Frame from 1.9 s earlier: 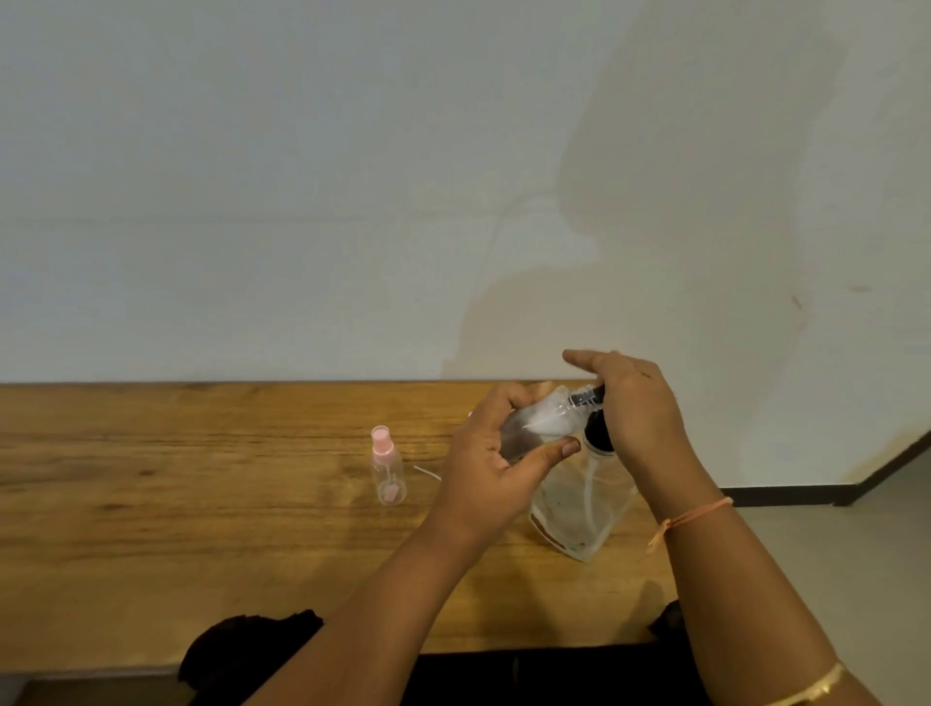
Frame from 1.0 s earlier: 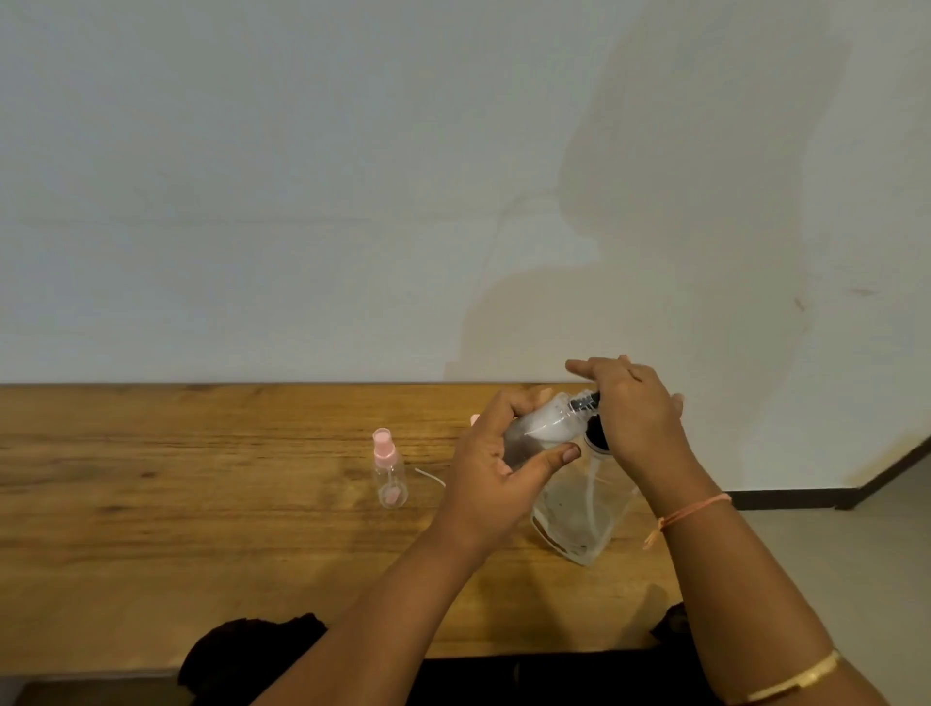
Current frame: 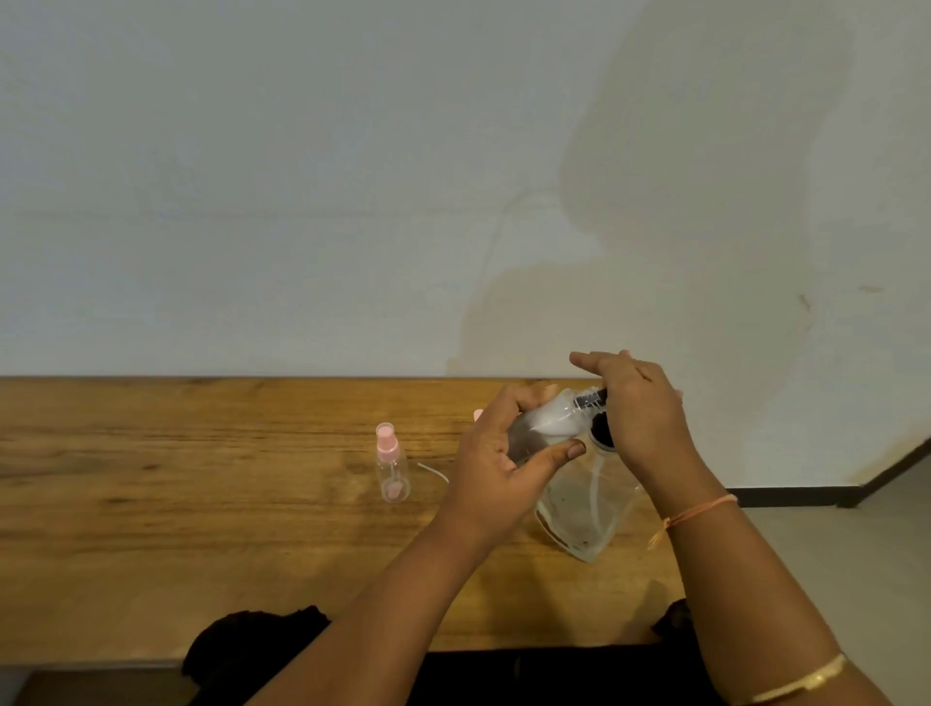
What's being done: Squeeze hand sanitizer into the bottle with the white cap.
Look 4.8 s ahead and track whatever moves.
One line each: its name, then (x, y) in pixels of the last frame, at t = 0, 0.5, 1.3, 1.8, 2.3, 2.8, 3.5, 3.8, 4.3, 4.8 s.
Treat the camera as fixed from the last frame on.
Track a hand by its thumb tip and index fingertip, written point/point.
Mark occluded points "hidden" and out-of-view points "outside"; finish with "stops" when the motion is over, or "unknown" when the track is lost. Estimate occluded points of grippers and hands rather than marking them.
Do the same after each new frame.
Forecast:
left hand: (585, 440)/(564, 400) (587, 438)/(568, 396) (583, 440)/(566, 398) (587, 435)/(570, 384) (590, 433)/(575, 382) (591, 431)/(580, 384) (591, 433)/(576, 390) (592, 431)/(577, 383) stops
right hand: (617, 385)/(582, 347) (606, 375)/(572, 354) (608, 377)/(585, 347) (608, 360)/(564, 353) (610, 359)/(570, 347) (601, 382)/(575, 348) (590, 378)/(561, 366) (578, 361)/(559, 361) (604, 357)/(560, 347) (609, 353)/(562, 344)

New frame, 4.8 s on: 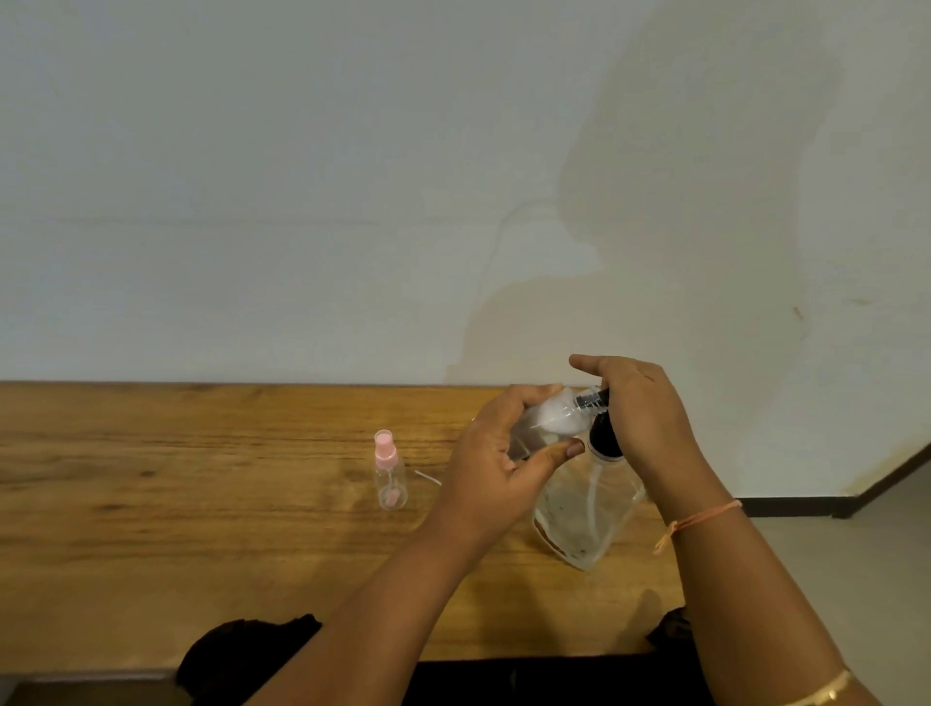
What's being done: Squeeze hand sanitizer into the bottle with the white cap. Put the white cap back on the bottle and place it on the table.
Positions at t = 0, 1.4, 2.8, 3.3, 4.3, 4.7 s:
small clear bottle for the white cap: (551, 421) (549, 419) (411, 450) (415, 448) (422, 420) (458, 439)
white spray cap with tube: (433, 479) (433, 479) (456, 545) (455, 525) (543, 447) (534, 436)
large sanitizer bottle with black pump: (589, 496) (588, 482) (575, 548) stops
left hand: (589, 436)/(575, 386) (590, 439)/(571, 381) (449, 462)/(413, 428) (453, 466)/(416, 431) (458, 428)/(423, 401) (491, 451)/(468, 419)
right hand: (607, 362)/(561, 353) (606, 357)/(571, 354) (456, 490)/(447, 482) (450, 527)/(439, 504) (531, 437)/(507, 387) (518, 433)/(492, 384)

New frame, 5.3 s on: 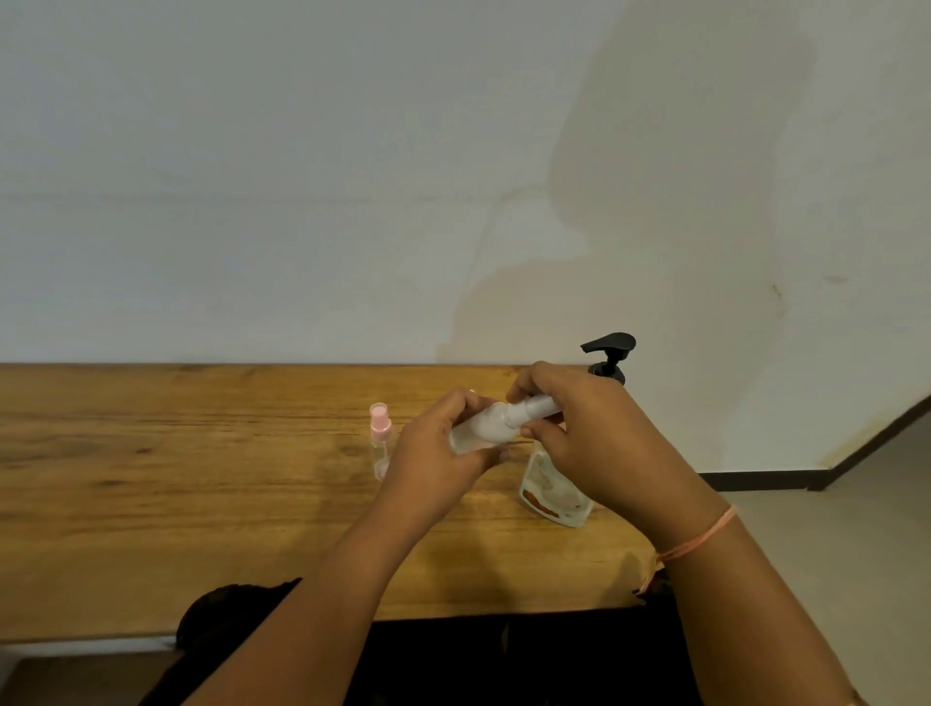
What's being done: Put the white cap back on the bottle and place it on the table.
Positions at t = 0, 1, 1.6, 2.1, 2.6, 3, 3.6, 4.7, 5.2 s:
small clear bottle for the white cap: (482, 431) (494, 428) (491, 422) (491, 426) (491, 428) (493, 427) (498, 440) (502, 455) (489, 431)
white spray cap with tube: (531, 409) (527, 393) (504, 369) (503, 377) (502, 377) (506, 373) (504, 373) (508, 382) (500, 380)
left hand: (515, 452)/(501, 418) (522, 456)/(500, 422) (524, 441)/(501, 406) (521, 448)/(498, 412) (522, 449)/(498, 415) (525, 446)/(500, 411) (519, 444)/(521, 409) (520, 456)/(531, 424) (515, 445)/(517, 417)
right hand: (522, 407)/(499, 385) (511, 393)/(489, 346) (490, 385)/(481, 342) (491, 393)/(481, 356) (489, 393)/(478, 359) (495, 385)/(483, 348) (507, 390)/(487, 363) (504, 393)/(476, 378) (483, 386)/(473, 378)

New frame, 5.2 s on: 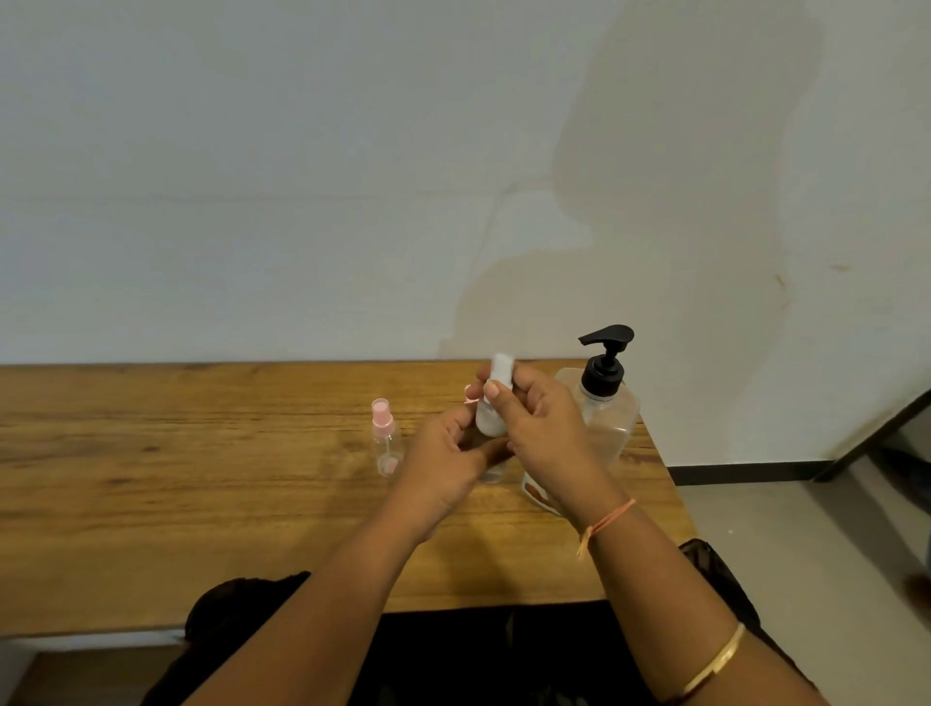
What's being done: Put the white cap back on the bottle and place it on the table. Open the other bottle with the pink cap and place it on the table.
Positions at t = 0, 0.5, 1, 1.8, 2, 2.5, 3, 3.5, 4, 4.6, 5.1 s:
small clear bottle for the white cap: (490, 425) (467, 427) (446, 448) (434, 429) (432, 429) (434, 432) (426, 442) stops
white spray cap with tube: (500, 374) (494, 384) (454, 411) (435, 403) (431, 405) stops
small clear bottle for the pink spray cap: (387, 451) (387, 451) (387, 451) (387, 451) (387, 451) (387, 451) (387, 451) (379, 457) (385, 480) (463, 496) (433, 450)
pink spray cap with tube: (381, 415) (381, 415) (381, 415) (381, 415) (381, 415) (381, 415) (381, 415) (376, 420) (407, 438) (498, 462) (478, 432)
left hand: (517, 439)/(518, 410) (506, 445)/(490, 406) (478, 459)/(459, 435) (437, 436)/(433, 423) (438, 439)/(430, 422) (434, 460)/(401, 408) (388, 512)/(373, 476) (403, 460)/(373, 410) (434, 472)/(413, 447) (502, 491)/(473, 466) (482, 470)/(458, 435)
right hand: (484, 380)/(473, 372) (463, 396)/(475, 387) (489, 398)/(487, 377) (488, 452)/(474, 436) (484, 451)/(472, 435) (485, 454)/(474, 435) (474, 472)/(461, 456) (470, 467)/(460, 445) (422, 429)/(439, 425) (457, 447)/(484, 462) (454, 422)/(473, 436)

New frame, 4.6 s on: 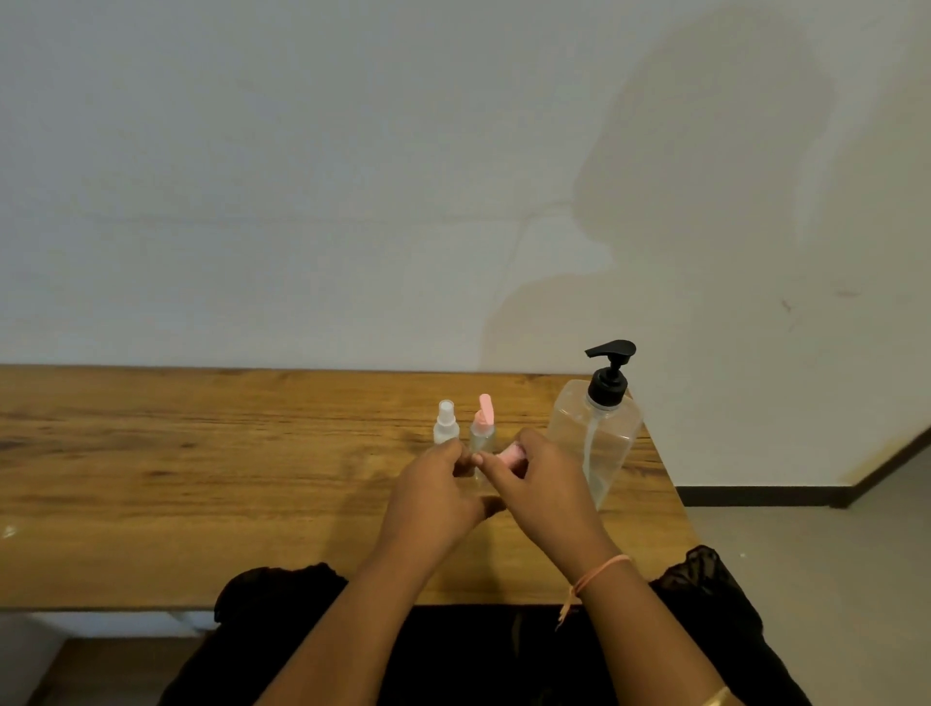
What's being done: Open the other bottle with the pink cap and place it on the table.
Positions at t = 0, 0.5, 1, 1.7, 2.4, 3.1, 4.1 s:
small clear bottle for the pink spray cap: (479, 482) (456, 447) (454, 447) (449, 445) (450, 445) (379, 417) (403, 422)
pink spray cap with tube: (509, 457) (494, 432) (487, 438) (493, 437) (500, 439) (506, 458) (479, 494)
left hand: (512, 492)/(487, 467) (494, 471)/(473, 439) (480, 471)/(478, 428) (475, 458)/(473, 417) (471, 458)/(470, 419) (372, 429)/(369, 400) (400, 434)/(392, 403)
right hand: (472, 448)/(496, 464) (470, 425)/(487, 439) (478, 417)/(493, 410) (462, 433)/(478, 402) (473, 424)/(483, 404) (499, 449)/(498, 441) (476, 492)/(495, 502)

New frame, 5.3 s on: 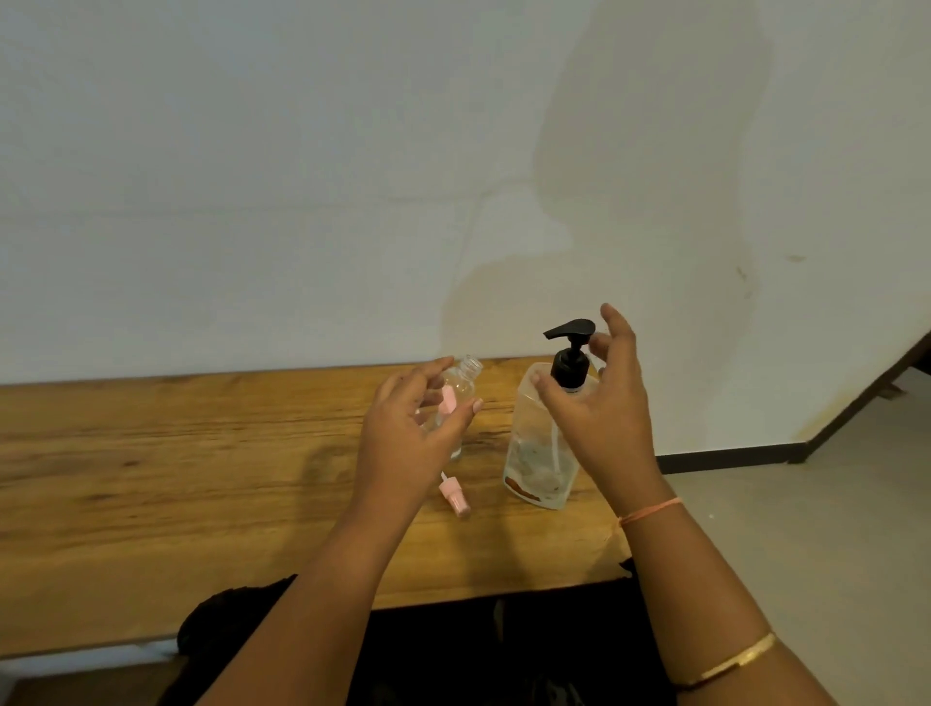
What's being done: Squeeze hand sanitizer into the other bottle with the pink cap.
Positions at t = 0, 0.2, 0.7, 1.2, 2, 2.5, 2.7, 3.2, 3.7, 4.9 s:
small clear bottle for the pink spray cap: (452, 392) (453, 394) (461, 405) (484, 404) (493, 387) (508, 383) (506, 381) (497, 379) (497, 380) (505, 378)
large sanitizer bottle with black pump: (550, 432) (550, 434) (540, 440) (540, 438) (534, 436) (529, 437) (530, 438) (523, 435) (529, 437) (534, 437)
left hand: (478, 400)/(456, 352) (477, 403)/(456, 356) (489, 416)/(466, 365) (518, 421)/(488, 379) (536, 404)/(502, 371) (546, 407)/(511, 347) (543, 404)/(510, 343) (533, 395)/(500, 338) (532, 396)/(506, 335) (537, 399)/(518, 326)
right hand: (536, 370)/(595, 302) (519, 400)/(566, 343) (523, 430)/(530, 368) (585, 315)/(567, 300) (554, 338)/(550, 324) (561, 319)/(545, 325) (554, 318)/(545, 323) (545, 319)/(526, 318) (557, 326)/(529, 327) (566, 326)/(531, 335)

